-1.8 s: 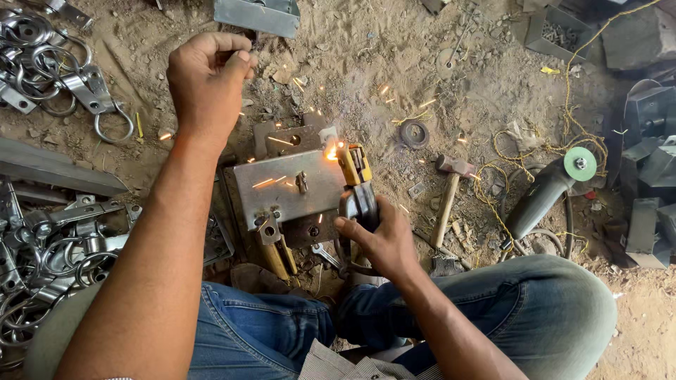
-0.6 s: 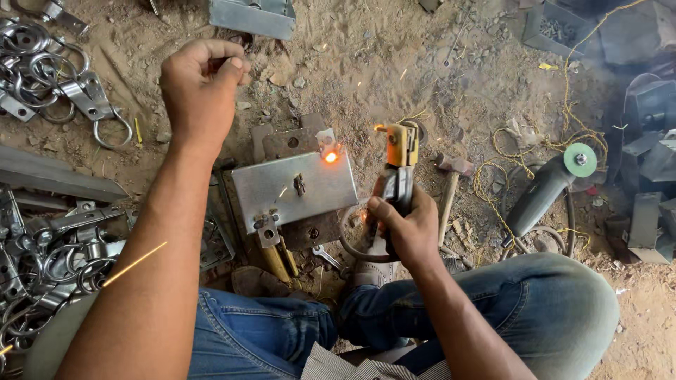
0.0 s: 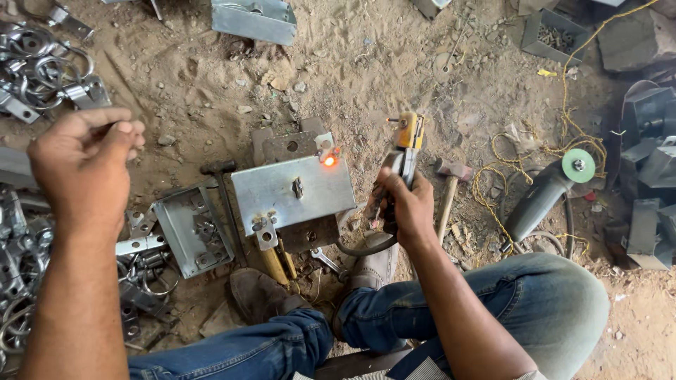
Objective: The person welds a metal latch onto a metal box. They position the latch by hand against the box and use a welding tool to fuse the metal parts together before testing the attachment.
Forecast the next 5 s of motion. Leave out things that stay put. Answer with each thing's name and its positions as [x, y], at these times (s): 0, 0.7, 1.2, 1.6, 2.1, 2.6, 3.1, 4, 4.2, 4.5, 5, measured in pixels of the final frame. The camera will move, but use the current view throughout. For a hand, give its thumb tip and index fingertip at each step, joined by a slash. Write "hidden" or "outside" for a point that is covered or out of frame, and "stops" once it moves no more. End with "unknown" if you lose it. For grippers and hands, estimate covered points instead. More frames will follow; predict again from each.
yellow and black welding electrode holder: [404, 158] outside outside outside [518, 379] [474, 352] [467, 348] hidden hidden hidden hidden
left hand: [129, 121]/[129, 111] [88, 125]/[88, 115] [131, 133]/[122, 114] [111, 127]/[27, 81] [265, 252]/[250, 244] [317, 289]/[285, 267] [359, 292]/[320, 280] [276, 329]/[250, 342] [207, 311]/[211, 308] [150, 214]/[143, 194] [180, 185]/[202, 171]
right hand: [387, 171]/[387, 179] outside [663, 362]/outside outside outside [465, 359]/[488, 357] [455, 366]/[478, 357] [422, 242]/[431, 214] [380, 183]/[376, 163] [367, 177]/[357, 154] [385, 181]/[343, 153]

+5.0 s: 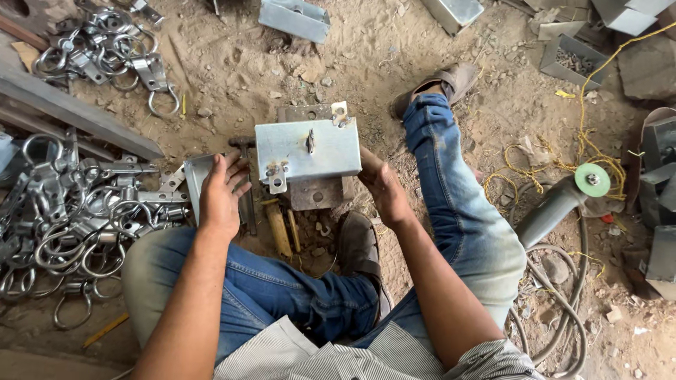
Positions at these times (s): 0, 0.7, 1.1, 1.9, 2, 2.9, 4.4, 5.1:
galvanized metal box with welded latch tabs: [307, 149] [305, 149] [305, 150] [303, 150] [303, 151] [320, 162] stops
left hand: [217, 158]/[237, 153] [214, 156]/[248, 150] [218, 156]/[251, 151] [227, 161]/[246, 160] [227, 161]/[248, 160] [218, 156]/[252, 154] [257, 221]/[251, 201] [271, 246]/[264, 225]
right hand: [386, 165]/[355, 146] [384, 158]/[357, 145] [385, 153]/[353, 145] [381, 155]/[351, 152] [379, 157]/[350, 154] [381, 161]/[350, 163] outside/[538, 379] outside

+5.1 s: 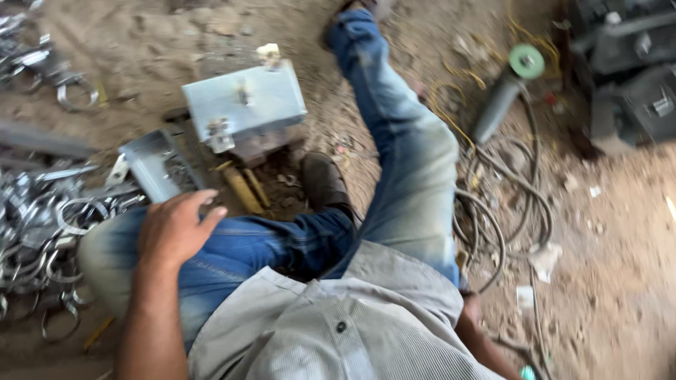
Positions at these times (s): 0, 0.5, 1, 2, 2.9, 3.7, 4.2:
yellow and black welding electrode holder: [462, 277] [565, 199] [349, 102] [292, 150] [301, 146] [333, 106] [334, 103]
left hand: [223, 208]/[212, 190] [244, 223]/[235, 200] [338, 197]/[319, 148] [324, 183]/[327, 164] [323, 180]/[324, 161] [339, 195]/[317, 149] [338, 194]/[325, 155]
right hand: [446, 286]/[453, 288] [545, 221]/[573, 219] [376, 129]/[378, 105] [298, 161]/[301, 130] [300, 157]/[301, 131] [336, 125]/[344, 104] [320, 153]/[342, 96]

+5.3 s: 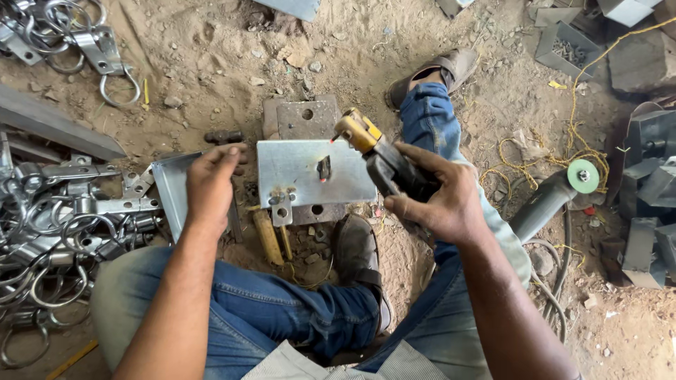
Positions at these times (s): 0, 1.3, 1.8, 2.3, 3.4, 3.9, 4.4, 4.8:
yellow and black welding electrode holder: [380, 156] [374, 165] [374, 164] [400, 143] [386, 162] [390, 170] [428, 138] [401, 158]
left hand: [233, 151]/[241, 149] [210, 147]/[212, 145] [209, 147]/[211, 145] [204, 147]/[207, 145] [203, 149]/[206, 147] [199, 150]/[203, 148] [192, 149]/[195, 147] [198, 150]/[200, 146]
right hand: [390, 204]/[403, 144] [390, 205]/[389, 154] [391, 205]/[388, 154] [417, 180]/[409, 137] [405, 193]/[395, 153] [410, 204]/[404, 161] [443, 165]/[436, 132] [423, 191]/[416, 147]

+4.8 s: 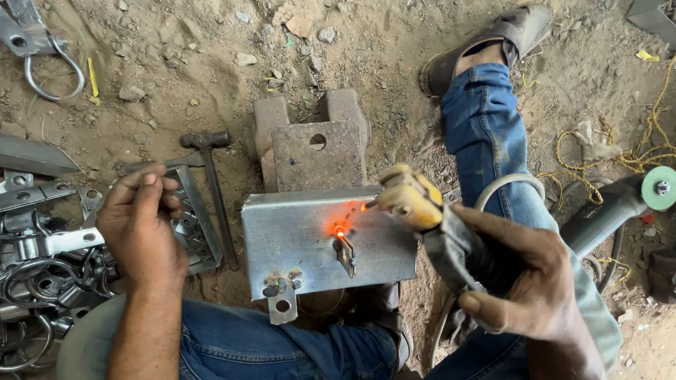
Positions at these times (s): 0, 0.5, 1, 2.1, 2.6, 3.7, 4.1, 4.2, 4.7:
yellow and black welding electrode holder: [441, 227] [422, 246] [417, 242] [374, 223] [384, 222] [420, 224] [455, 230] [467, 238] [513, 275]
galvanized metal box with welded latch tabs: [328, 242] [328, 242] [328, 242] [310, 260] [316, 262] [319, 268] [313, 272] [318, 290] [346, 276]
left hand: [155, 178]/[158, 171] [153, 176]/[156, 171] [153, 176]/[155, 170] [242, 211]/[260, 201] [248, 214]/[264, 205] [258, 232]/[268, 202] [251, 224]/[263, 202] [261, 233]/[273, 213] [299, 268]/[299, 265]
right hand: [471, 296]/[465, 209] [451, 321]/[448, 228] [449, 319]/[447, 229] [418, 273]/[406, 202] [435, 275]/[413, 195] [442, 293]/[448, 213] [463, 304]/[472, 216] [474, 312]/[486, 220] [483, 350]/[529, 267]

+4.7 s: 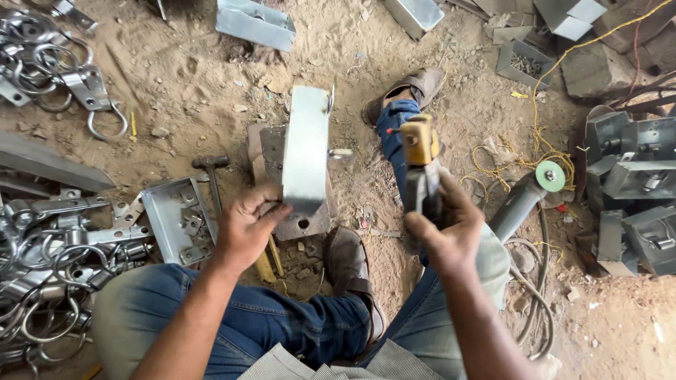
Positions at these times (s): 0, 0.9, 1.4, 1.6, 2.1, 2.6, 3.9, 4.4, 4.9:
yellow and black welding electrode holder: [420, 169] [349, 174] [348, 177] [347, 178] [348, 176] [347, 177] [354, 175] [347, 178] [347, 177]
galvanized metal box with welded latch tabs: [307, 150] [294, 146] [292, 149] stops
left hand: [289, 206]/[289, 205] [254, 214]/[257, 176] [260, 219]/[263, 175] [260, 219]/[264, 173] [260, 220]/[263, 172] [259, 222]/[264, 169] [261, 225]/[265, 174] [264, 220]/[266, 177] [261, 221]/[265, 171]
right hand: [412, 216]/[435, 170] [343, 218]/[367, 171] [341, 220]/[366, 174] [342, 221]/[369, 174] [345, 221]/[372, 174] [342, 221]/[368, 174] [344, 217]/[373, 170] [340, 220]/[366, 175] [340, 219]/[365, 174]

